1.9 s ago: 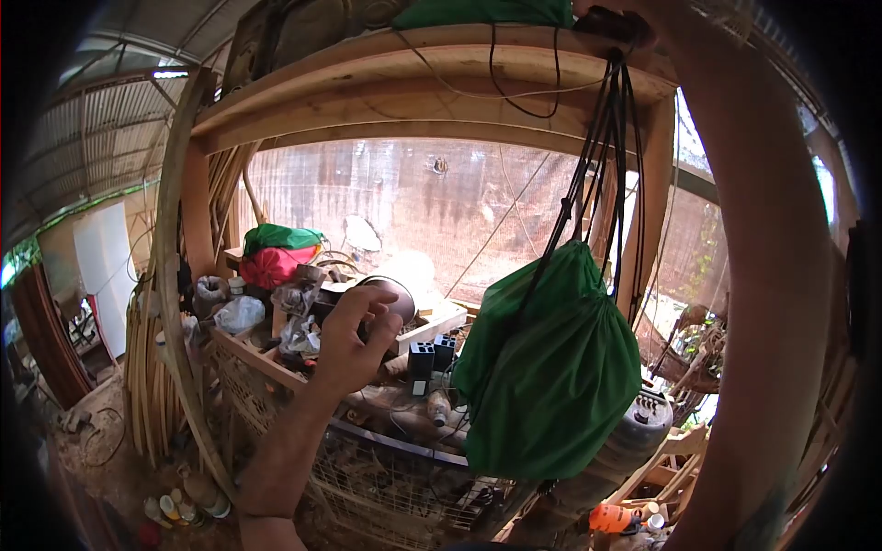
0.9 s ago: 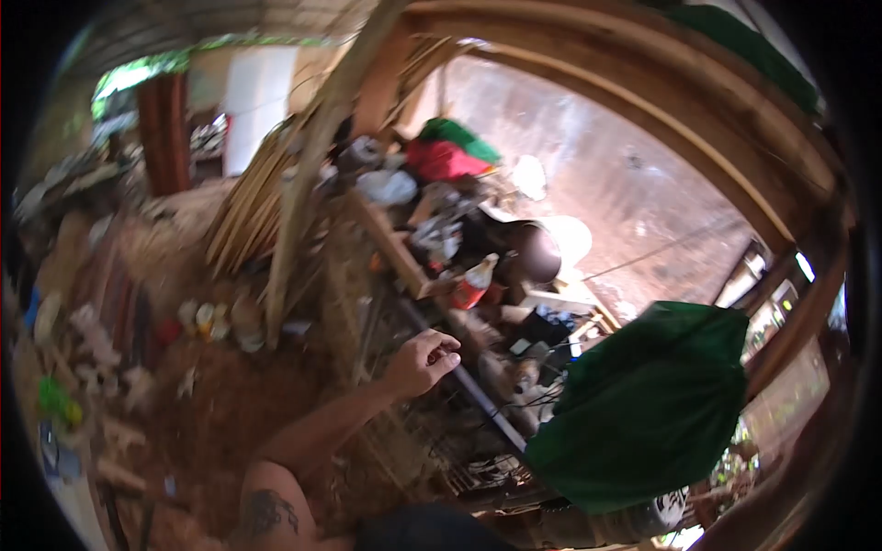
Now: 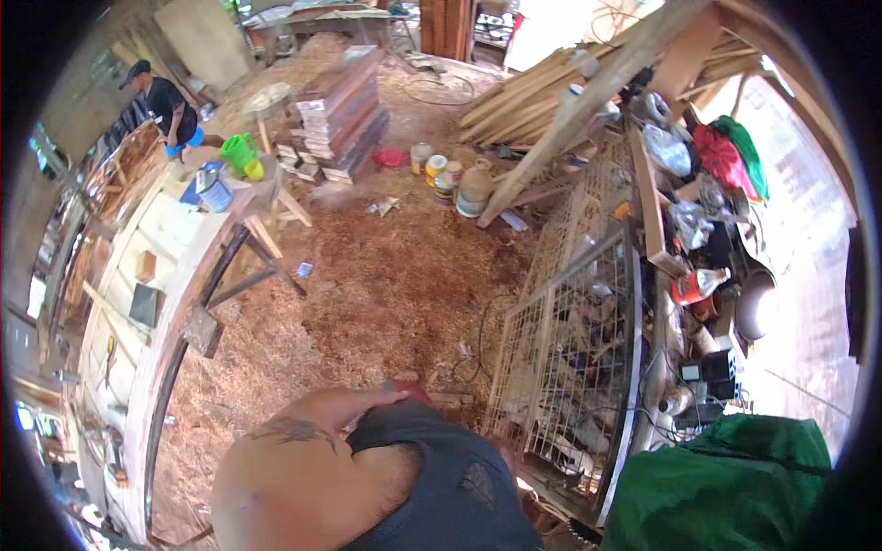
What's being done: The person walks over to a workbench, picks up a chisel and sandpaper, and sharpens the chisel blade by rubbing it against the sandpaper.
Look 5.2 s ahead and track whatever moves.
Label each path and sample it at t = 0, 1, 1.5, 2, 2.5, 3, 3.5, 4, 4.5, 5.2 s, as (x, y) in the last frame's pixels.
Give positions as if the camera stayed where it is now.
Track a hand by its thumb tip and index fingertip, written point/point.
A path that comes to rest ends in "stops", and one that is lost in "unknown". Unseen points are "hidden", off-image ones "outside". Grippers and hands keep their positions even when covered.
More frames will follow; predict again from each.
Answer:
dark-handled chisel: hidden (118, 409) (118, 409) (118, 409) (118, 409) (118, 409) (118, 409) (118, 409) (114, 406) (99, 413)
left hand: (409, 397)/(402, 394) (304, 319)/(301, 325) (307, 382)/(309, 389) (312, 379)/(314, 389) (298, 464)/(308, 471) (285, 481)/(293, 481) (204, 488)/(206, 490) (122, 444)/(121, 443) (107, 430)/(110, 426) (84, 414)/(87, 410)
right hand: (491, 436)/(484, 435) (416, 333)/(419, 333) (403, 287)/(404, 285) (395, 257)/(395, 260) (297, 346)/(299, 343) (212, 420)/(215, 419) (146, 406)/(147, 409) (119, 399)/(119, 396) (120, 412)/(119, 402) (105, 419)/(103, 410)

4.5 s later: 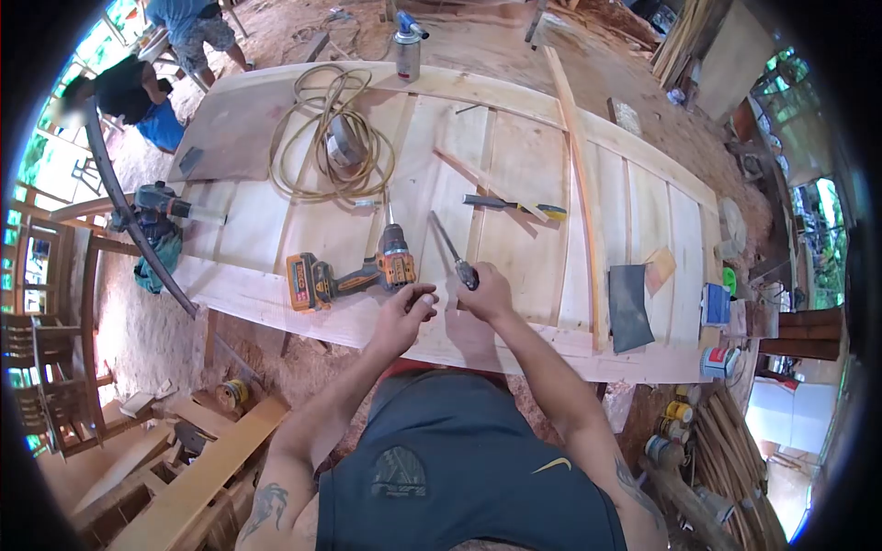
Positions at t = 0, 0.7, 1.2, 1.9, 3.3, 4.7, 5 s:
dark-handled chisel: (456, 255) (467, 289) (464, 289) (462, 293) (586, 391) (627, 431) (599, 413)
dark sandpaper sheet: (630, 307) (630, 307) (630, 307) (630, 307) (630, 307) (549, 345) (552, 345)
left hand: (427, 298)/(431, 289) (444, 243)/(448, 237) (420, 228)/(436, 233) (420, 246)/(435, 247) (571, 342)/(572, 334) (535, 317)/(535, 314) (540, 323)/(540, 299)
right hand: (460, 287)/(472, 271) (473, 327)/(485, 309) (472, 326)/(485, 307) (471, 333)/(476, 311) (575, 397)/(576, 391) (624, 433)/(624, 421) (594, 421)/(600, 401)

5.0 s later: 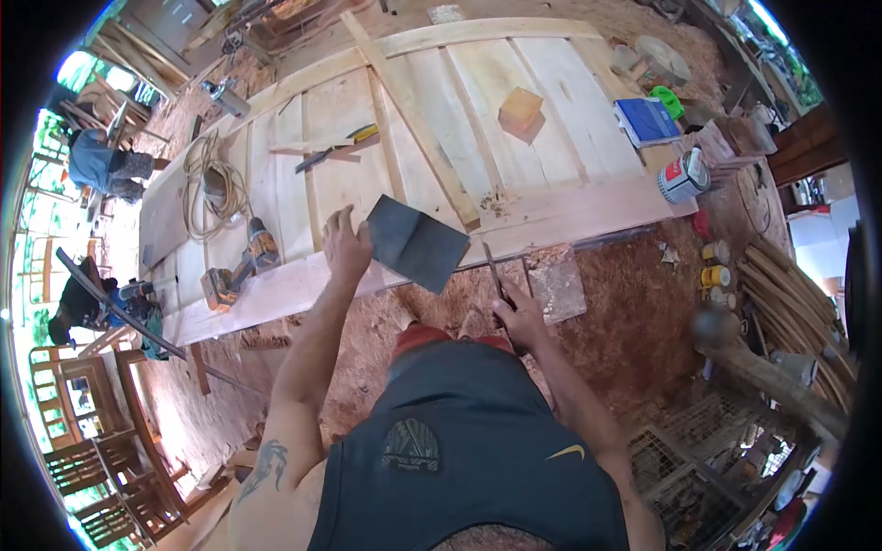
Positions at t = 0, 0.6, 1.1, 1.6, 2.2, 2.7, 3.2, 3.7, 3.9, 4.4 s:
dark-handled chisel: (500, 292) (471, 269) (469, 269) (465, 267) (464, 274) (465, 279) (459, 259) (459, 263) (459, 260) (463, 275)
left hand: (366, 226)/(354, 206) (441, 273)/(431, 239) (443, 272)/(434, 239) (445, 271)/(435, 240) (445, 271)/(434, 240) (443, 270)/(434, 239) (435, 275)/(433, 241) (434, 275)/(420, 238) stops
right hand: (496, 303)/(496, 278) (471, 279)/(466, 249) (467, 275)/(462, 249) (465, 274)/(461, 252) (462, 279)/(459, 255) (462, 279)/(459, 256) (456, 267)/(454, 245) (456, 276)/(454, 250) (457, 271)/(454, 245) (465, 287)/(462, 260)

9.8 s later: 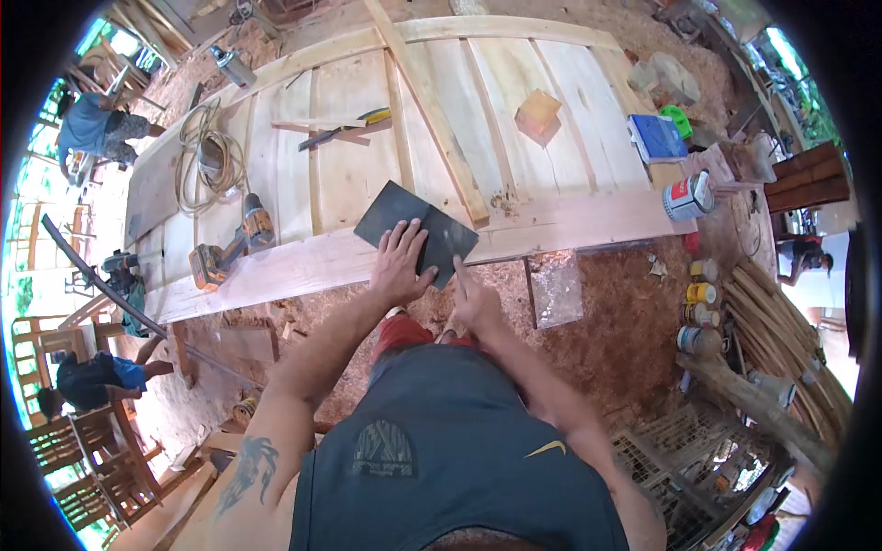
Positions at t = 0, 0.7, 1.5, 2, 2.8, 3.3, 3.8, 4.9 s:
dark-handled chisel: (460, 273) (462, 272) (465, 285) (462, 252) (456, 278) (458, 263) (462, 262) (466, 270)
right hand: (457, 282)/(455, 255) (459, 280)/(457, 253) (462, 293)/(460, 267) (458, 263)/(458, 237) (449, 282)/(455, 252) (451, 278)/(456, 247) (454, 275)/(457, 245) (453, 264)/(461, 234)

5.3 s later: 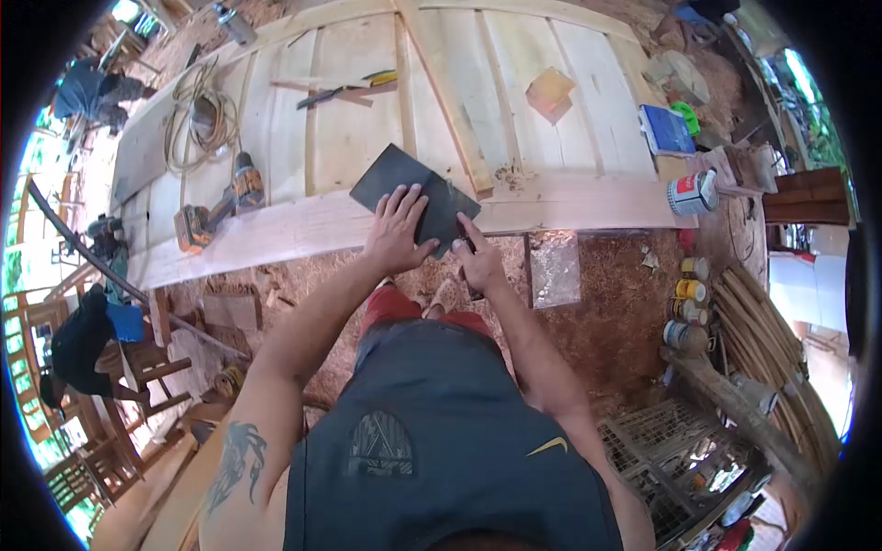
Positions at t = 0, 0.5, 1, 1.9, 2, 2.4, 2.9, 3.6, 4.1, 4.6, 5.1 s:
dark-handled chisel: (469, 244) (462, 249) (463, 241) (469, 268) (482, 275) (514, 260) (491, 275) (491, 285) (476, 258) (469, 258) (467, 255)
left hand: (433, 243)/(423, 197) (434, 243)/(422, 196) (434, 243)/(423, 197) (434, 243)/(422, 197) (434, 243)/(422, 197) (459, 227)/(452, 194) (493, 261)/(500, 253) (412, 169)/(437, 188) (447, 261)/(458, 226) (448, 255)/(453, 216) (448, 253)/(452, 212)
right hand: (457, 243)/(462, 212) (456, 260)/(461, 232) (454, 254)/(458, 230) (466, 285)/(471, 255) (477, 292)/(483, 259) (537, 268)/(500, 228) (501, 292)/(465, 257) (492, 317)/(471, 283) (470, 273)/(478, 235) (463, 275)/(467, 240) (461, 269)/(466, 236)

